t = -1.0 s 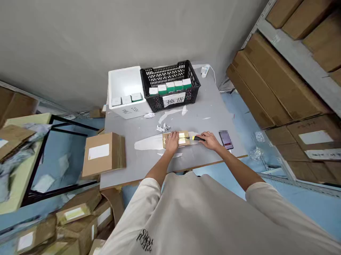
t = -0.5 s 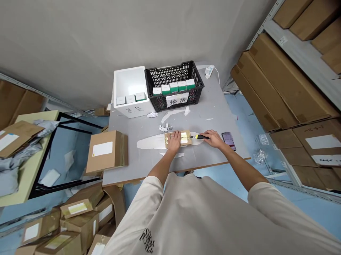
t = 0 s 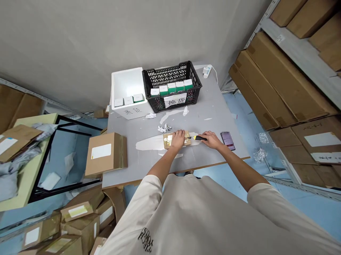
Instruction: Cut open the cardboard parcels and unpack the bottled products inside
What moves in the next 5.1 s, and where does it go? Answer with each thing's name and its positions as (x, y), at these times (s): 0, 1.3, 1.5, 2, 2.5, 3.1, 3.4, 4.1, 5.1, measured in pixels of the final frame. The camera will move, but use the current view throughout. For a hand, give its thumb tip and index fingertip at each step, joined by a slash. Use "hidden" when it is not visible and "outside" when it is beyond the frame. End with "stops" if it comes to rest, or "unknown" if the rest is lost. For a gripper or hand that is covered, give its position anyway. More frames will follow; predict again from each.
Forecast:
black and yellow utility knife: (199, 138) (188, 133) (185, 131) (187, 138) (193, 135) (198, 139) (195, 136) (195, 139) (197, 138)
left hand: (185, 138)/(185, 131) (181, 147)/(181, 139) (178, 149)/(180, 142) (172, 144)/(172, 140) (185, 144)/(179, 133) (180, 148)/(183, 139) (179, 148)/(184, 141) (179, 148)/(184, 141) (177, 141)/(180, 135)
right hand: (201, 141)/(198, 135) (189, 136)/(189, 131) (186, 135)/(185, 131) (187, 142)/(188, 139) (193, 136)/(194, 136) (200, 141)/(199, 139) (198, 137)/(196, 135) (198, 138)/(196, 138) (200, 140)/(198, 139)

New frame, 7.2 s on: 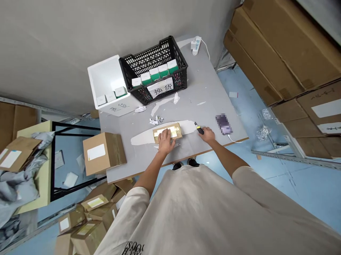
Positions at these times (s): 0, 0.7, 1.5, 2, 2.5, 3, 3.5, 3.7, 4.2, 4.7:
right hand: (200, 134)/(202, 130) (230, 128)/(232, 129) (230, 126)/(231, 127) (227, 120)/(228, 121) (224, 117)/(228, 120) (228, 120)/(229, 122) (229, 121)/(228, 122) (228, 121)/(228, 121) (201, 125)/(200, 123) (178, 134)/(176, 128)

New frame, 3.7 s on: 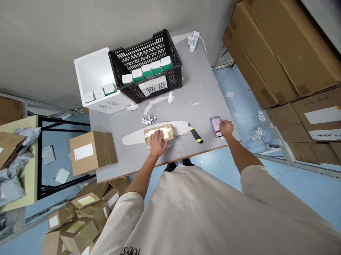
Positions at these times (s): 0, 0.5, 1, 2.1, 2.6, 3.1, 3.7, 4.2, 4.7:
left hand: (168, 141)/(162, 130) (154, 140)/(153, 133) (148, 143)/(146, 134) (151, 147)/(141, 135) (149, 138)/(147, 131) (156, 143)/(151, 133) (151, 139)/(150, 136) (153, 141)/(152, 133) (158, 143)/(159, 133)
right hand: (222, 124)/(222, 124) (194, 127)/(193, 125) (169, 136)/(167, 129) (170, 131)/(169, 124) (168, 134)/(166, 126) (176, 132)/(177, 129) (176, 136)/(176, 128) (173, 130)/(176, 126) (193, 135)/(197, 130)

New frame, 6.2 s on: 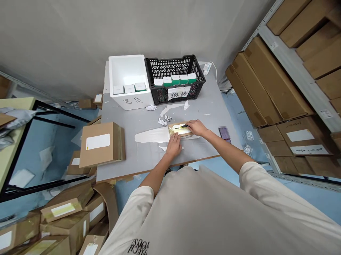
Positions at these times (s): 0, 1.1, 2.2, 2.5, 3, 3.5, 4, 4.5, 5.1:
black and yellow utility knife: (186, 126) (176, 128) (176, 129) (176, 128) (178, 128) (180, 128) (181, 129) (187, 128) (204, 127)
right hand: (187, 127)/(186, 126) (183, 129)/(181, 128) (183, 129)/(181, 127) (183, 128)/(181, 128) (182, 129)/(180, 128) (183, 129)/(182, 128) (184, 129)/(182, 128) (190, 130)/(187, 128) (202, 128)/(200, 128)

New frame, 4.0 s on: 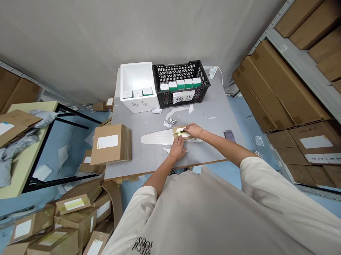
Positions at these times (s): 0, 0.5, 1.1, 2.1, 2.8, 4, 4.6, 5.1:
black and yellow utility knife: (183, 131) (189, 131) (202, 131) (214, 131) (206, 130) (213, 131) (210, 135) (208, 134)
left hand: (187, 149)/(184, 138) (187, 150)/(185, 138) (187, 150)/(186, 138) (193, 139)/(194, 133) (192, 139)/(194, 133) (195, 135)/(195, 127) (192, 133)/(194, 126) (191, 133)/(194, 125)
right hand: (188, 132)/(186, 131) (194, 133)/(191, 131) (206, 131)/(204, 131) (217, 132)/(215, 131) (208, 131)/(207, 132) (214, 133)/(213, 135) (211, 137)/(207, 133) (210, 137)/(207, 132)

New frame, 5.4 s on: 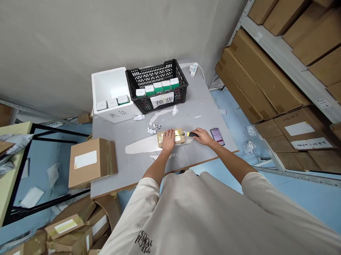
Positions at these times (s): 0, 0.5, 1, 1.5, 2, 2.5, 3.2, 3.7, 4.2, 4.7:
small taped cardboard parcel: (171, 138) (172, 138) (171, 138) (171, 134) (170, 132) (167, 135) (164, 138) stops
black and yellow utility knife: (192, 135) (187, 128) (176, 132) (179, 129) (185, 130) (188, 131) (187, 135) (182, 132) (184, 135) (183, 136)
left hand: (173, 138)/(176, 129) (175, 142)/(175, 134) (166, 146)/(166, 143) (169, 139)/(167, 131) (181, 138)/(172, 130) (167, 147)/(172, 133) (171, 143)/(173, 137) stops
right hand: (195, 136)/(192, 132) (189, 132)/(188, 127) (177, 135)/(177, 132) (180, 133)/(180, 131) (185, 133)/(186, 133) (188, 134)/(188, 133) (188, 136)/(187, 136) (185, 132)/(183, 133) (185, 136)/(185, 138) (184, 138)/(184, 139)

